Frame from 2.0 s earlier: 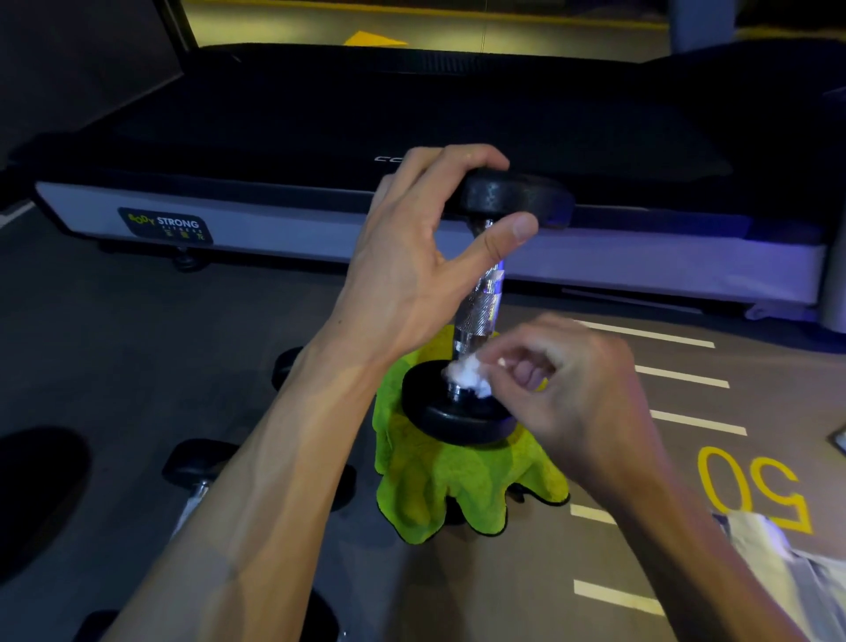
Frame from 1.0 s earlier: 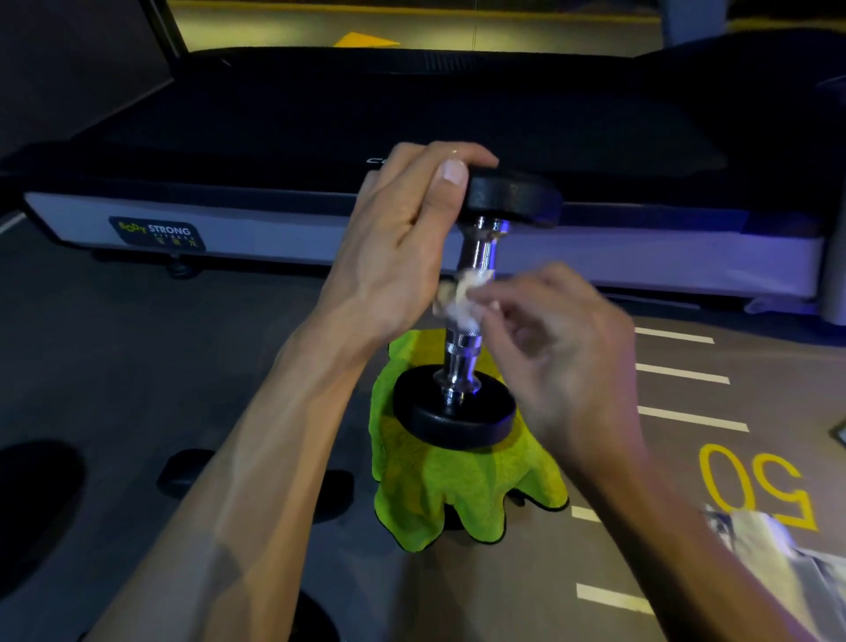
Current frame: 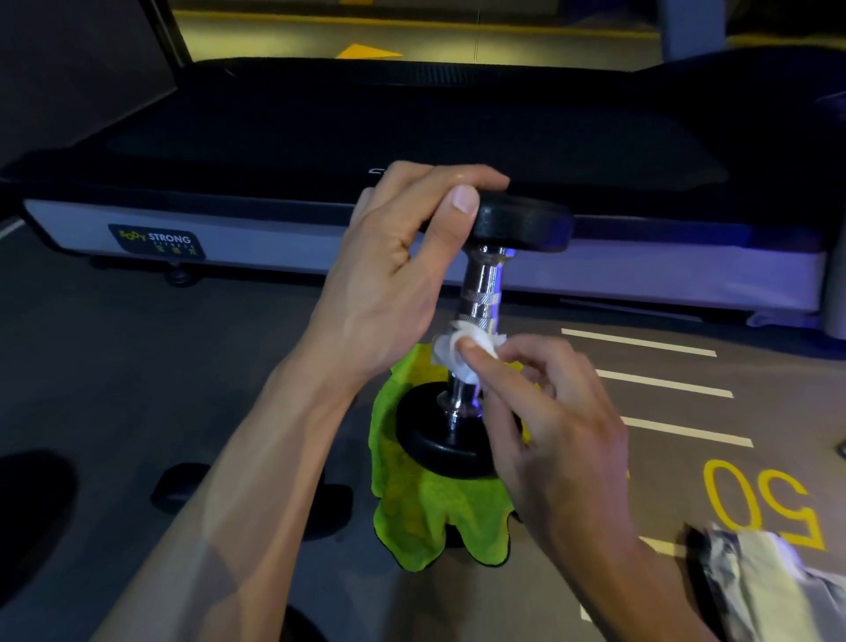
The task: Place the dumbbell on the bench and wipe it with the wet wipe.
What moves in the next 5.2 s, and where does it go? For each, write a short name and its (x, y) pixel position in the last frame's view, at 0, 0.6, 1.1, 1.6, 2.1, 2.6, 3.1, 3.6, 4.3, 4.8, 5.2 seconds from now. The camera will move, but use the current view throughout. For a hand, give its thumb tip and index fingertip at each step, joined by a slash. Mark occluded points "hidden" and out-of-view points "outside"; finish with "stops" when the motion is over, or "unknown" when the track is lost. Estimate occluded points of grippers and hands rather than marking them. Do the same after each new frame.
black dumbbell with chrome handle: (476, 327) (476, 328) (472, 330) (471, 330) (472, 333) (469, 330) (466, 332) (457, 334) (463, 340) (460, 337) (462, 331)
white wet wipe: (464, 348) (469, 336) (473, 285) (469, 330) (458, 349) (523, 338) (477, 392) (436, 394) (473, 294) (467, 324) (481, 325)
left hand: (457, 185)/(502, 175) (456, 186)/(504, 173) (459, 187)/(504, 176) (455, 183)/(502, 173) (459, 190)/(507, 178) (449, 186)/(497, 176) (467, 201)/(492, 194) (439, 205)/(475, 203) (457, 208)/(488, 206) (454, 200)/(484, 202) (461, 194)/(490, 200)
right hand: (494, 386)/(470, 344) (504, 362)/(477, 326) (512, 313)/(493, 285) (503, 344)/(475, 319) (487, 372)/(453, 360) (557, 371)/(522, 362) (497, 407)/(474, 414) (460, 416)/(432, 409) (505, 315)/(475, 285) (488, 359)/(457, 322) (499, 359)/(472, 317)

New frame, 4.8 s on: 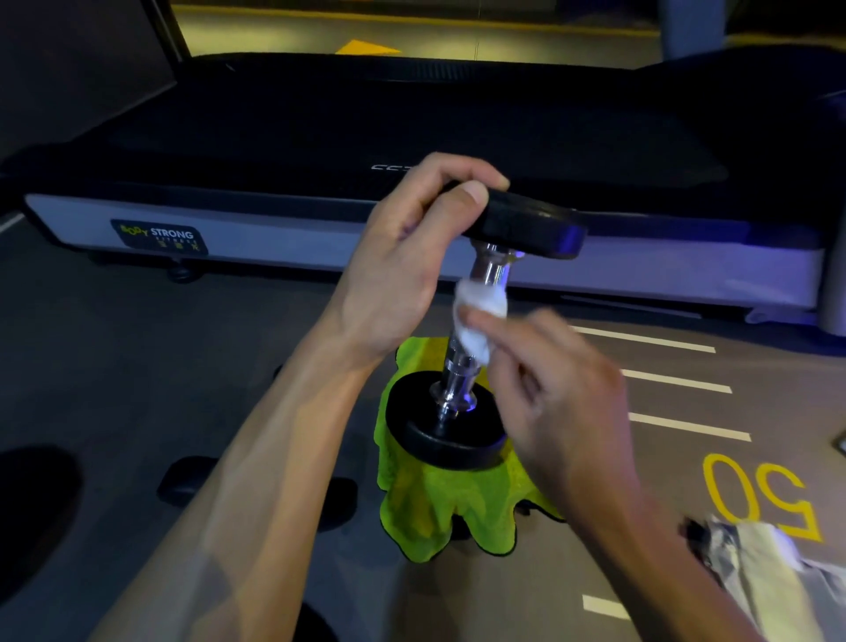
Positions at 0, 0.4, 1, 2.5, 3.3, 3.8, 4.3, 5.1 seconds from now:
black dumbbell with chrome handle: (473, 327) (474, 322) (464, 321) (431, 321) (432, 319) (426, 327) (425, 326) (418, 328)
white wet wipe: (478, 315) (492, 317) (468, 299) (438, 395) (417, 387) (428, 396) (429, 289) (429, 297)
left hand: (469, 192)/(498, 194) (474, 187)/(503, 192) (446, 187)/(480, 186) (457, 221)/(421, 188) (460, 217)/(418, 188) (433, 220)/(407, 188) (429, 215)/(406, 185) (416, 220)/(398, 192)
right hand: (499, 350)/(468, 313) (509, 349)/(483, 309) (506, 343)/(466, 303) (446, 383)/(450, 390) (416, 371)/(430, 389) (439, 413)/(442, 391) (450, 296)/(461, 289) (438, 321)/(451, 305)

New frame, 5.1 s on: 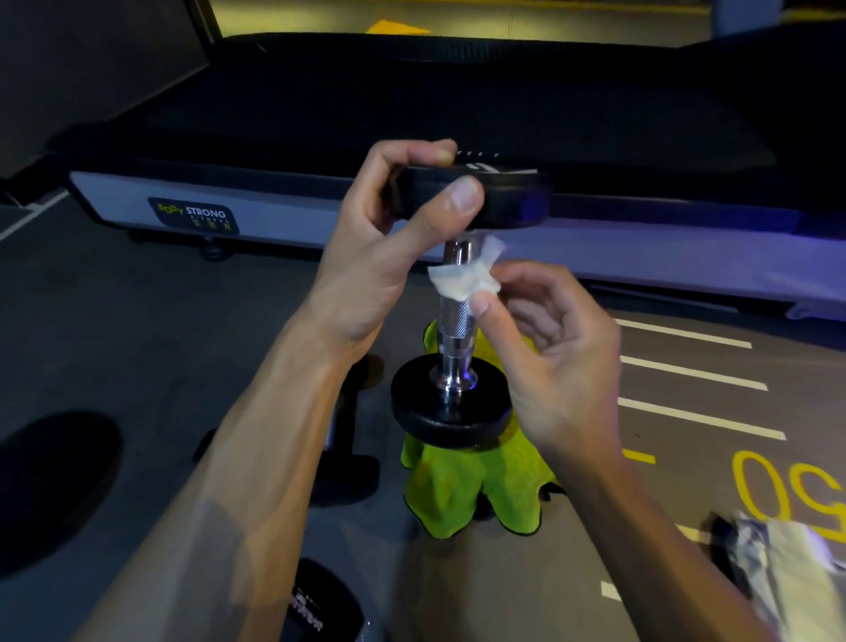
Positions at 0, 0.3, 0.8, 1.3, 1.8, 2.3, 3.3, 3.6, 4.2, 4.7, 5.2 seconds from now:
black dumbbell with chrome handle: (457, 304) (457, 307) (460, 315) (508, 318) (489, 311) (492, 312) (514, 313) (508, 319) (493, 316) stops
white wet wipe: (468, 274) (479, 299) (464, 346) (525, 349) (505, 306) (492, 362) (507, 327) (508, 283) (491, 269) (508, 258) (491, 394)
left hand: (462, 193)/(442, 166) (468, 196)/(458, 171) (532, 248)/(458, 168) (515, 238)/(484, 182) (477, 218)/(459, 181) (474, 214)/(457, 176) (515, 210)/(491, 168) (504, 212)/(484, 171) (475, 213)/(466, 176) (487, 225)/(477, 181) (493, 226)/(476, 182)
right hand: (476, 299)/(490, 283) (480, 333)/(477, 306) (458, 371)/(440, 342) (522, 369)/(501, 344) (497, 310)/(497, 273) (502, 321)/(472, 327) (513, 340)/(492, 326) (524, 284)/(498, 296) (512, 261)/(466, 290) (508, 240)/(467, 243) (495, 391)/(477, 378)

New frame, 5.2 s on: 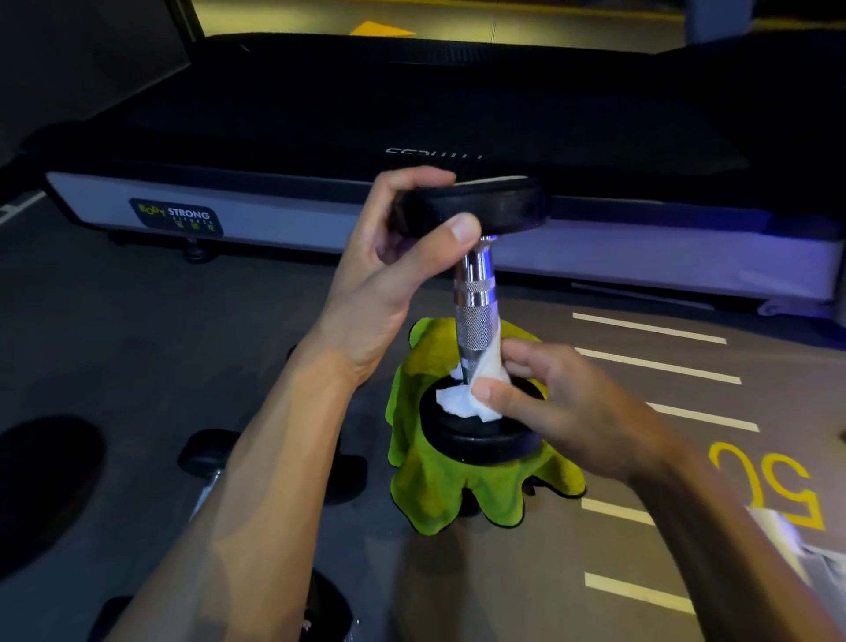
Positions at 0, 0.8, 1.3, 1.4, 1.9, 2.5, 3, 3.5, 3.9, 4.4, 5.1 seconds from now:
black dumbbell with chrome handle: (476, 314) (521, 326) (514, 325) (516, 331) (532, 325) (533, 324) (526, 330) (531, 341) (562, 347) (549, 343) (546, 339)
white wet wipe: (473, 389) (510, 385) (504, 373) (506, 375) (504, 389) (518, 377) (512, 374) (521, 388) (544, 379) (524, 358) (544, 366)
left hand: (471, 226)/(455, 184) (581, 234)/(524, 188) (566, 235)/(509, 190) (569, 241)/(506, 194) (597, 236)/(521, 192) (600, 231)/(511, 196) (596, 218)/(498, 197) (620, 230)/(522, 195) (667, 246)/(572, 194) (655, 260)/(572, 200) (641, 214)/(570, 190)
right hand: (477, 386)/(460, 374) (510, 389)/(487, 367) (475, 372)/(510, 381) (481, 371)/(499, 382) (483, 385)/(517, 402) (518, 371)/(498, 382) (519, 361)/(532, 361) (538, 402)/(502, 384) (503, 384)/(524, 390) (516, 372)/(499, 364) (512, 367)/(502, 374)

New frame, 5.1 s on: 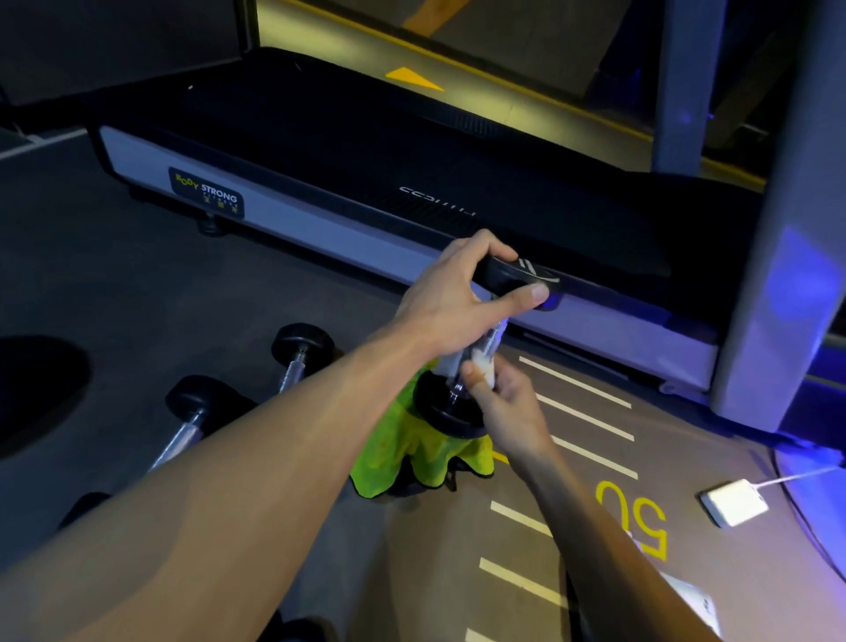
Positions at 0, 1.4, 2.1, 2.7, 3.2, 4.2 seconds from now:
white wet wipe: (480, 367) (478, 348) (482, 353) (503, 324) (479, 337) (493, 311)
left hand: (543, 284)/(513, 262) (538, 282)/(513, 260) (538, 283)/(508, 259) (521, 277)/(525, 256) (514, 270)/(516, 249) (521, 273)/(509, 251)
right hand: (460, 361)/(452, 369) (458, 353)/(466, 356) (498, 322)/(478, 316) (492, 316)/(483, 330) (486, 328)/(499, 294) (498, 302)/(472, 336)

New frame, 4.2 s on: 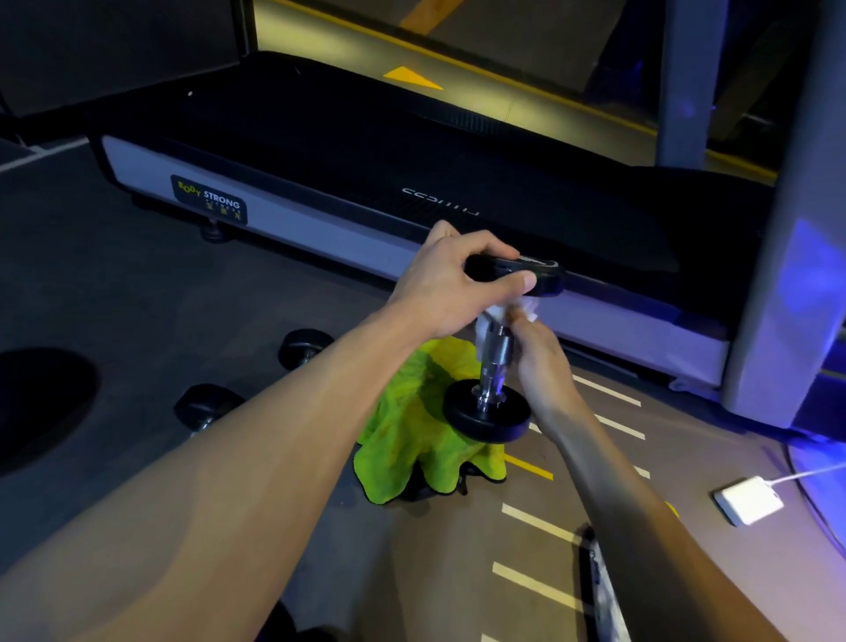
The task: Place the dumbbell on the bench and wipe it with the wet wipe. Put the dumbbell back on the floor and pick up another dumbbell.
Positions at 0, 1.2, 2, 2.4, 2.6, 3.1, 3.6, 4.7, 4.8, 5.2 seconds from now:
black dumbbell with chrome handle: (497, 347) (496, 342) (506, 344) (504, 344) (499, 345) (486, 341) (456, 335) (254, 460) (263, 471) (313, 458)
white wet wipe: (504, 315) (494, 344) (505, 384) (499, 352) (515, 315) (480, 381) (463, 381) (354, 487) (357, 497) (382, 494)
left hand: (533, 276)/(519, 254) (530, 273)/(517, 254) (534, 273)/(526, 251) (532, 273)/(525, 252) (526, 273)/(520, 250) (491, 261)/(497, 251) (473, 343)/(463, 335) (264, 467)/(258, 455) (270, 481)/(268, 456) (318, 466)/(309, 462)
right hand: (508, 306)/(483, 341) (506, 322)/(474, 373) (489, 402)/(489, 400) (481, 352)/(497, 380) (511, 305)/(500, 338) (477, 382)/(466, 389) (446, 381)/(442, 384) (368, 470)/(359, 491) (367, 476)/(364, 506) (396, 477)/(378, 488)

